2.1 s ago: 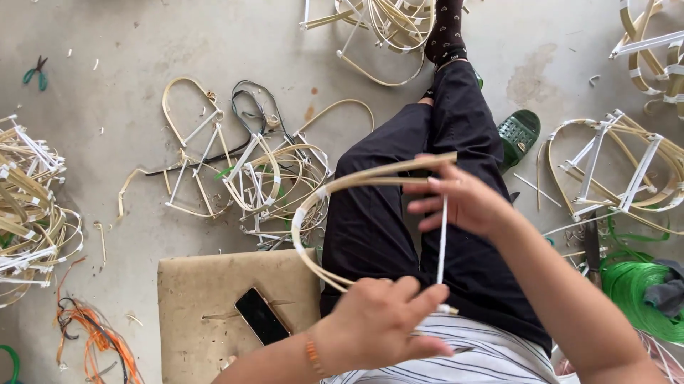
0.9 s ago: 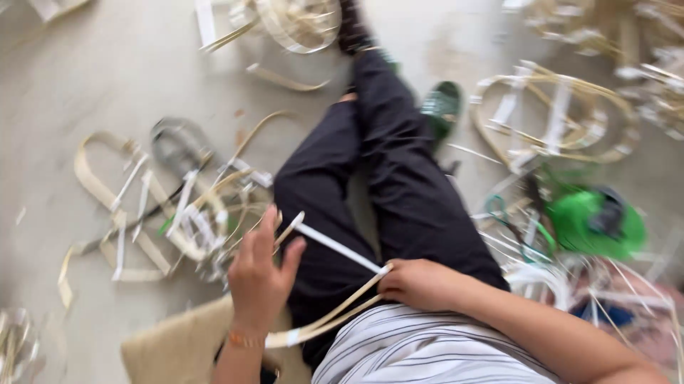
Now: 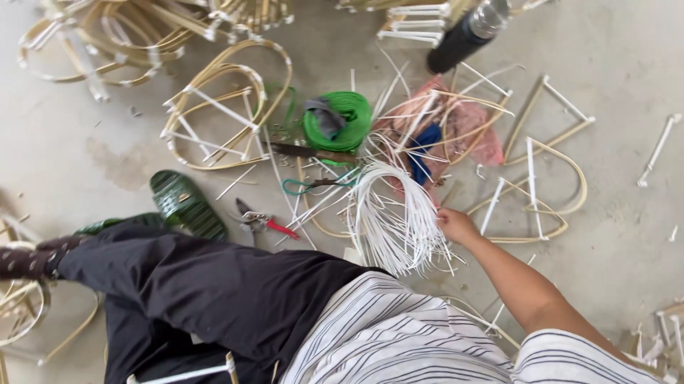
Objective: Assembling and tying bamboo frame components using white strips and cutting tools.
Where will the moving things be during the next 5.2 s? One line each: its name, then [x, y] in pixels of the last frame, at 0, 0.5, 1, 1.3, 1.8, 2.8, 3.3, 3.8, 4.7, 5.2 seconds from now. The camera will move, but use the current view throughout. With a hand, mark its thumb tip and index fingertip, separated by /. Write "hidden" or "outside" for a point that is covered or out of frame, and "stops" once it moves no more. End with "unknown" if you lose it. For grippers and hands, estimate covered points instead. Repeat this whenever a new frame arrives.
white-wrapped crossbar stick: [492, 206] [496, 201] [544, 175] [473, 175] [424, 270] outside outside outside outside outside
single curved bamboo strip: [545, 229] [561, 222] [513, 242] [504, 283] hidden hidden outside hidden hidden hidden
right hand: [436, 221]/[437, 217] [470, 214]/[479, 210] [541, 192]/[540, 187] [502, 191]/[479, 179] outside outside outside [309, 368]/[304, 354] [252, 352]/[245, 345] [200, 352]/[200, 365]

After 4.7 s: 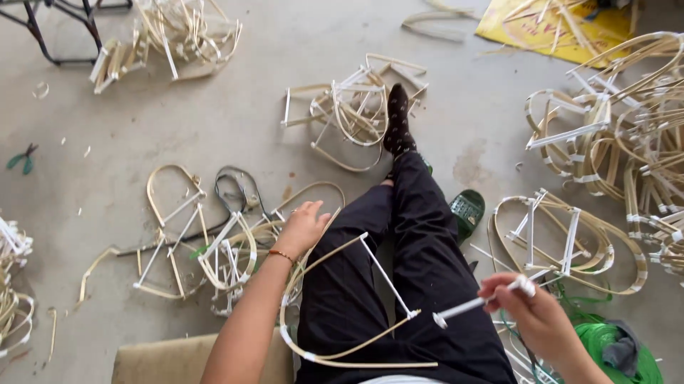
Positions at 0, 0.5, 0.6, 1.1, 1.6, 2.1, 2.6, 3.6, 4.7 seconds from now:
double U-shaped bamboo frame: [342, 304] [352, 299] [351, 295] [337, 279] [329, 298] [333, 309] [335, 311] [330, 310] [335, 310]
white-wrapped crossbar stick: [481, 302] [456, 291] [459, 296] [404, 302] [401, 327] stops
left hand: [332, 215]/[327, 204] [367, 245]/[348, 215] [362, 250]/[355, 224] [344, 246]/[350, 240] [380, 275]/[383, 268] [394, 299]/[392, 290] [395, 303]/[390, 297] [390, 297]/[387, 296] [390, 300]/[389, 298]
right hand: [497, 294]/[484, 287] [489, 259]/[464, 260] [486, 260]/[461, 262] [402, 272]/[388, 280] [392, 306]/[388, 315] [392, 315]/[388, 325] [416, 300]/[415, 290] [444, 297]/[439, 301] [402, 302]/[398, 280]

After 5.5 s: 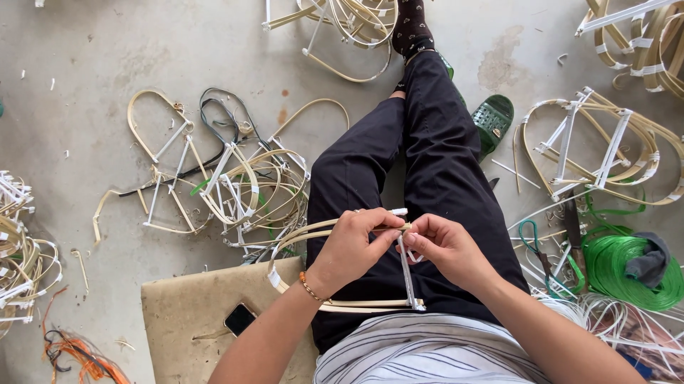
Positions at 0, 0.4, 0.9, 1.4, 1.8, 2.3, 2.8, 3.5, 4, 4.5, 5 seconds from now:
left hand: [397, 231]/[401, 225] [401, 228]/[402, 222] [401, 230]/[402, 227] [399, 228]/[404, 222] [399, 229]/[401, 224] [402, 236]/[407, 232] [404, 237]/[415, 235] [399, 233]/[400, 226] [405, 227]/[403, 229] [409, 232]/[410, 231] [417, 226]/[413, 201]
right hand: [409, 235]/[407, 240] [409, 235]/[405, 240] [410, 235]/[406, 240] [409, 236]/[405, 240] [409, 235]/[405, 239] [425, 228]/[416, 232] [413, 219]/[412, 212] [404, 286]/[396, 264] [434, 229]/[427, 232] [408, 212]/[403, 221] [436, 226]/[430, 223]

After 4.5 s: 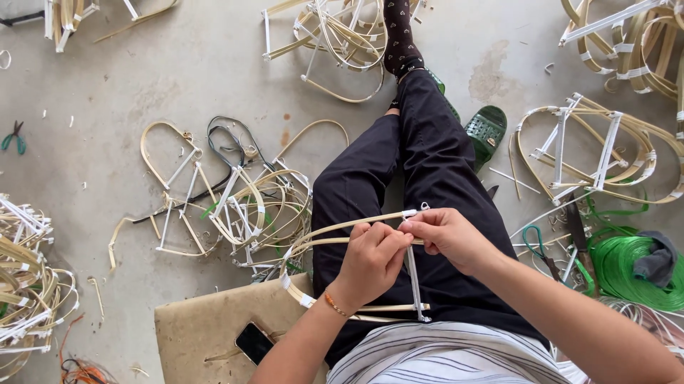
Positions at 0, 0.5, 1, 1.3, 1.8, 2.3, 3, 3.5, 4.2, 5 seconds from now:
left hand: [406, 244]/[407, 242] [415, 238]/[410, 214] [417, 247]/[412, 230] [414, 239]/[409, 236] [417, 250]/[412, 249] [413, 245]/[411, 244] [414, 245]/[407, 245] [403, 234]/[411, 223] [404, 241]/[407, 236] [400, 255]/[399, 249]
right hand: [406, 225]/[403, 234] [433, 237]/[428, 234] [431, 266]/[423, 256] [438, 263]/[425, 249] [409, 214]/[408, 208] [425, 216]/[420, 219] [384, 203]/[399, 206] [411, 227]/[413, 224] [420, 288]/[412, 270] [414, 226]/[404, 233]

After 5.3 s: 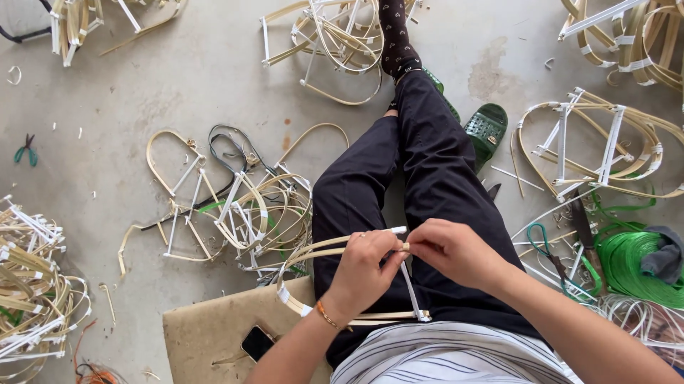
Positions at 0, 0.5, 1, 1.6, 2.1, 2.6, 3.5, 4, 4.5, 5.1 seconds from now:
double U-shaped bamboo frame: [347, 279] [345, 278] [342, 279] [344, 280] [346, 279] [345, 278] [349, 278] [345, 278] [344, 274] [381, 281]
white-wrapped crossbar stick: [409, 285] [410, 280] [409, 281] [410, 282] [410, 283] [409, 282] [410, 280] [407, 282] [407, 278] [410, 269]
left hand: [401, 252]/[394, 250] [401, 240]/[406, 236] [403, 242]/[409, 238] [405, 245]/[409, 239] [411, 246]/[405, 237] [405, 246]/[397, 242] [395, 239]/[395, 226] [392, 250]/[405, 239] [387, 252]/[401, 241] [377, 232]/[394, 221]
right hand: [413, 248]/[411, 243] [422, 253]/[422, 241] [425, 246]/[420, 238] [416, 241]/[414, 229] [412, 242]/[414, 232] [417, 237]/[408, 232] [417, 248]/[399, 238] [403, 248]/[388, 241] [403, 252]/[408, 253] [562, 260]/[565, 257]

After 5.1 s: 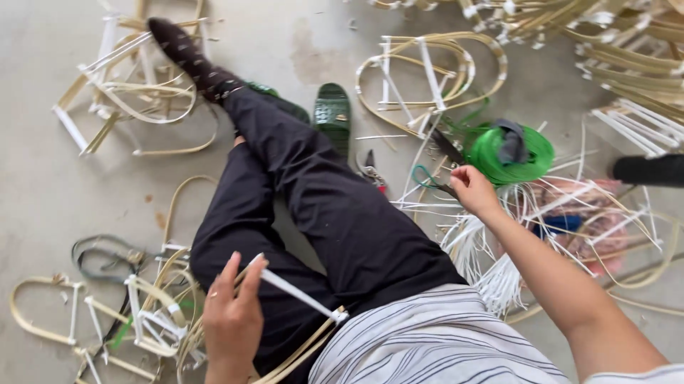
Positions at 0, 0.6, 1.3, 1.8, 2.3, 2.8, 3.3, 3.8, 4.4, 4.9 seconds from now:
double U-shaped bamboo frame: [276, 325] [66, 329] hidden hidden [260, 233] [284, 353] [309, 375] [306, 382] [297, 368] [212, 382]
white-wrapped crossbar stick: [299, 293] [70, 333] hidden hidden [258, 232] [278, 298] [300, 334] [319, 327] [318, 311] [210, 288]
large teal-handled scissors: [441, 188] [436, 201] [481, 180] [561, 186] [400, 279] [382, 280] [371, 304] [330, 325] [311, 313] [456, 196]
thin white tying strip: hidden hidden hidden [507, 155] [398, 284] [392, 284] [350, 276] [335, 262] [332, 262] [451, 184]
left hand: [249, 280]/[257, 260] [68, 320]/[101, 321] unknown
right hand: [449, 181]/[451, 176] [451, 210]/[448, 209] [467, 207]/[474, 188] [497, 197]/[518, 186] [421, 282]/[423, 273] [420, 255]/[370, 243] [389, 283]/[381, 285] [344, 258]/[343, 295] [319, 257]/[319, 286] [458, 195]/[464, 171]

